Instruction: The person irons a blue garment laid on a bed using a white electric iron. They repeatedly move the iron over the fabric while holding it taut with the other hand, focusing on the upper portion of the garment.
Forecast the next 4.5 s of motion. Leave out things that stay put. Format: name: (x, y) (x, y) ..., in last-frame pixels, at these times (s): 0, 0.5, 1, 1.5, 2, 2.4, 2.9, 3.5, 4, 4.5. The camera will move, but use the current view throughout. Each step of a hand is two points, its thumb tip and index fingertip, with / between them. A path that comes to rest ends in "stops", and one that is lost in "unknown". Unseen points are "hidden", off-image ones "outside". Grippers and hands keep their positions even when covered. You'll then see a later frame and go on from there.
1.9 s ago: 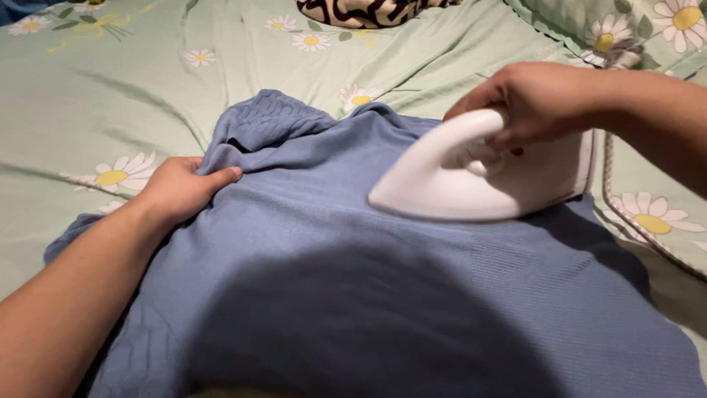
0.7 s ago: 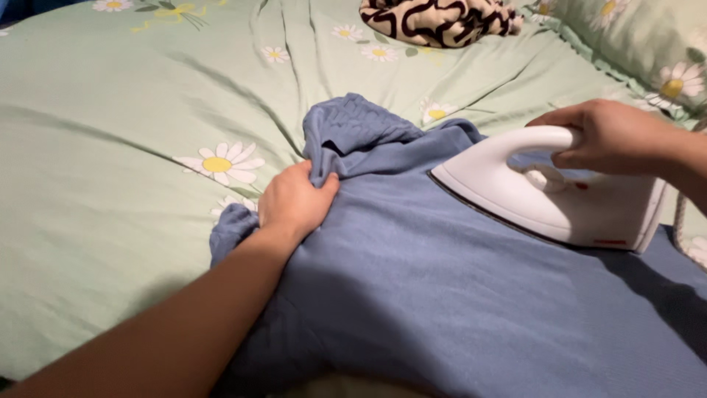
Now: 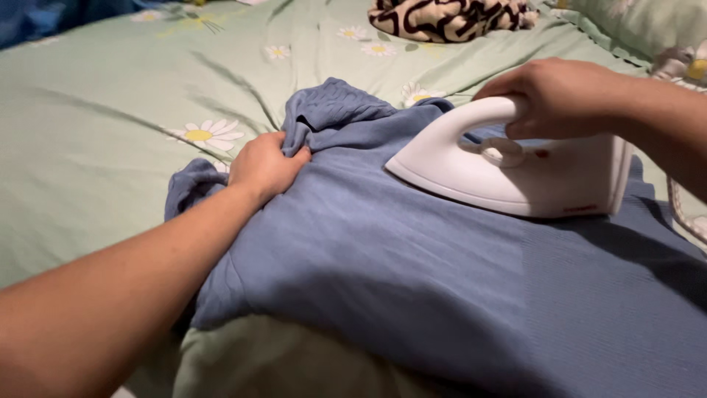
white electric iron: (514, 164) (505, 164) (473, 179) (475, 210) (475, 225) (428, 205) (401, 208) (339, 218) (326, 218) (382, 269)
blue shirt: (425, 238) (440, 241) (428, 252) (400, 256) (403, 266) (408, 269) (415, 275) (404, 275) (399, 269) (391, 268)
left hand: (306, 152)/(291, 150) (304, 153)/(290, 146) (302, 183)/(270, 162) (281, 205)/(248, 177) (269, 211)/(248, 162) (251, 219)/(241, 186) (215, 237)/(163, 184) (183, 235)/(149, 217) (179, 236)/(148, 221) (187, 248)/(163, 234)
right hand: (508, 134)/(478, 106) (476, 135)/(447, 104) (466, 162)/(430, 111) (473, 193)/(443, 155) (491, 212)/(439, 171) (435, 184)/(410, 165) (403, 192)/(377, 160) (338, 203)/(308, 167) (327, 191)/(289, 154) (374, 242)/(340, 199)

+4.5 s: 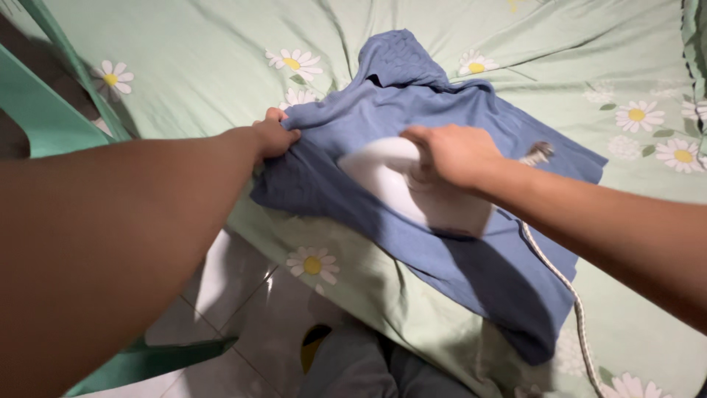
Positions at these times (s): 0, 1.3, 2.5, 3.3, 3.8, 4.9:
white electric iron: (414, 188) (402, 173) (401, 186) (455, 176) (474, 171) (510, 178)
left hand: (298, 134)/(282, 119) (300, 146)/(285, 129) (303, 149)/(289, 131) (332, 164)/(286, 124) (336, 172)/(290, 127) (338, 174)/(293, 133)
right hand: (415, 172)/(404, 138) (408, 165)/(389, 117) (413, 177)/(394, 134) (465, 169)/(457, 125) (481, 166)/(478, 124) (526, 173)/(519, 128)

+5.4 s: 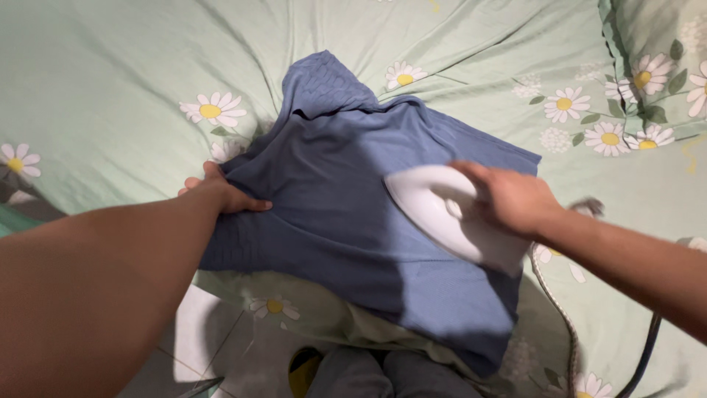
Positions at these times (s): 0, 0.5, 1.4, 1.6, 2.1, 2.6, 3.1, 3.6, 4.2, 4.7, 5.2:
white electric iron: (455, 216) (462, 232) (426, 195) (442, 230) (403, 211) (457, 211) (464, 213) (474, 202) (473, 198) (474, 194) (470, 216)
left hand: (269, 207)/(209, 170) (273, 210)/(212, 167) (272, 208)/(211, 167) (272, 208)/(211, 164) (253, 191)/(226, 173) (237, 174)/(225, 172) (258, 193)/(229, 173) (262, 198)/(225, 174) (260, 198)/(225, 174) (322, 131)/(305, 90) (313, 62)/(288, 52)
right hand: (473, 212)/(452, 165) (477, 227)/(452, 181) (441, 189)/(423, 145) (457, 228)/(431, 183) (419, 204)/(390, 163) (474, 210)/(455, 158) (475, 212)/(458, 160) (484, 201)/(472, 152) (486, 197)/(472, 149) (486, 189)/(479, 144) (486, 210)/(474, 173)

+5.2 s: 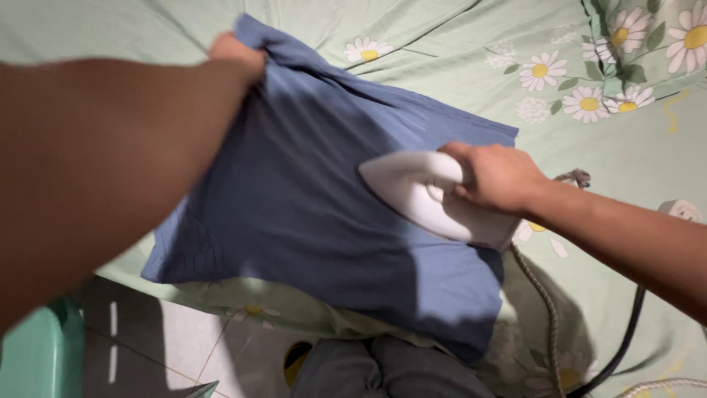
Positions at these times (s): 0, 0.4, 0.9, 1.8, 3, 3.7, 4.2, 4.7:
white electric iron: (440, 199) (436, 194) (375, 197) (398, 227) (430, 240) (369, 214) (304, 197) (357, 191)
blue shirt: (337, 193) (342, 205) (349, 208) (352, 207) (348, 206) (343, 195) (347, 190) (348, 185)
left hand: (270, 50)/(242, 42) (250, 141)/(196, 111) (214, 172)/(208, 186) (220, 173)/(201, 184) (221, 169)/(205, 186) (198, 180)/(183, 176) (168, 157)/(180, 166) (180, 166)/(192, 176)
right hand: (455, 191)/(441, 154) (448, 190)/(422, 159) (391, 190)/(367, 154) (407, 221)/(384, 185) (440, 236)/(419, 198) (379, 206)/(356, 173) (311, 188)/(295, 154) (371, 183)/(347, 156)

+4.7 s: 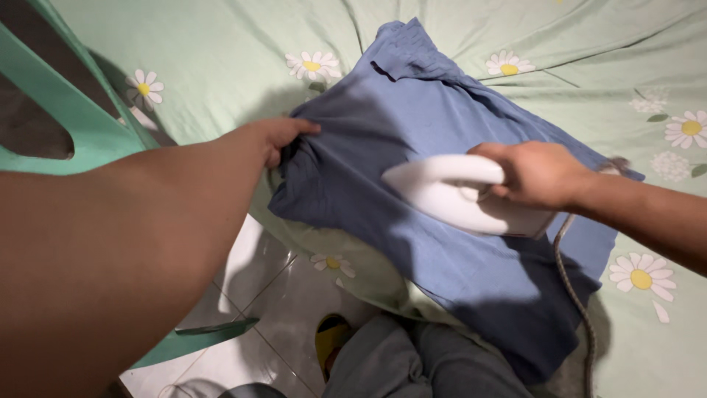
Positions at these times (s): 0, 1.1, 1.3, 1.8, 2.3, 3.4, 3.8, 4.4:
white electric iron: (470, 197) (462, 197) (456, 162) (509, 207) (518, 233) (528, 233) (475, 191) (462, 191)
blue shirt: (451, 193) (441, 202) (440, 202) (431, 204) (428, 207) (434, 195) (434, 204) (440, 210)
left hand: (316, 128)/(319, 140) (308, 144)/(309, 144) (307, 143)/(309, 143) (307, 146)/(308, 148) (307, 150)/(305, 153) (336, 164)/(308, 129) (332, 157)/(317, 144) (341, 143)/(331, 146)
right hand: (488, 193)/(471, 162) (471, 189)/(466, 152) (470, 156)/(473, 125) (535, 207)/(524, 170) (551, 231)/(534, 200) (549, 235)/(533, 204) (488, 188)/(482, 157) (477, 184)/(475, 155)

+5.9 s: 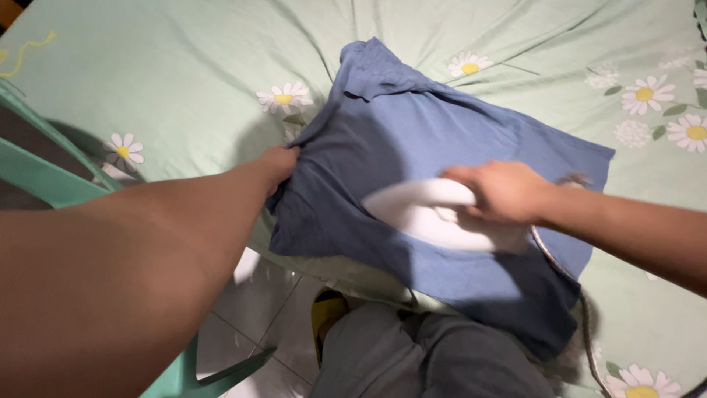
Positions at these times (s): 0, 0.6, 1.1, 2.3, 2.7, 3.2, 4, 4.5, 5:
white electric iron: (447, 217) (473, 204) (543, 180) (499, 188) (426, 171) (526, 161) (581, 163) (433, 144) (438, 152)
blue shirt: (433, 193) (439, 199) (427, 197) (431, 198) (437, 199) (425, 201) (431, 200) (433, 208) (438, 206)
left hand: (302, 145)/(300, 157) (322, 151)/(311, 158) (329, 150)/(323, 170) (324, 153)/(319, 172) (323, 151)/(314, 167) (338, 158)/(320, 167) (339, 157)/(322, 169) (337, 158)/(324, 172) (337, 161)/(323, 176)
right hand: (465, 213)/(441, 182) (492, 201)/(468, 167) (560, 177)/(545, 142) (514, 190)/(495, 164) (438, 164)/(427, 137) (517, 150)/(536, 133) (582, 159)/(589, 138) (431, 134)/(441, 112) (440, 144)/(438, 110)

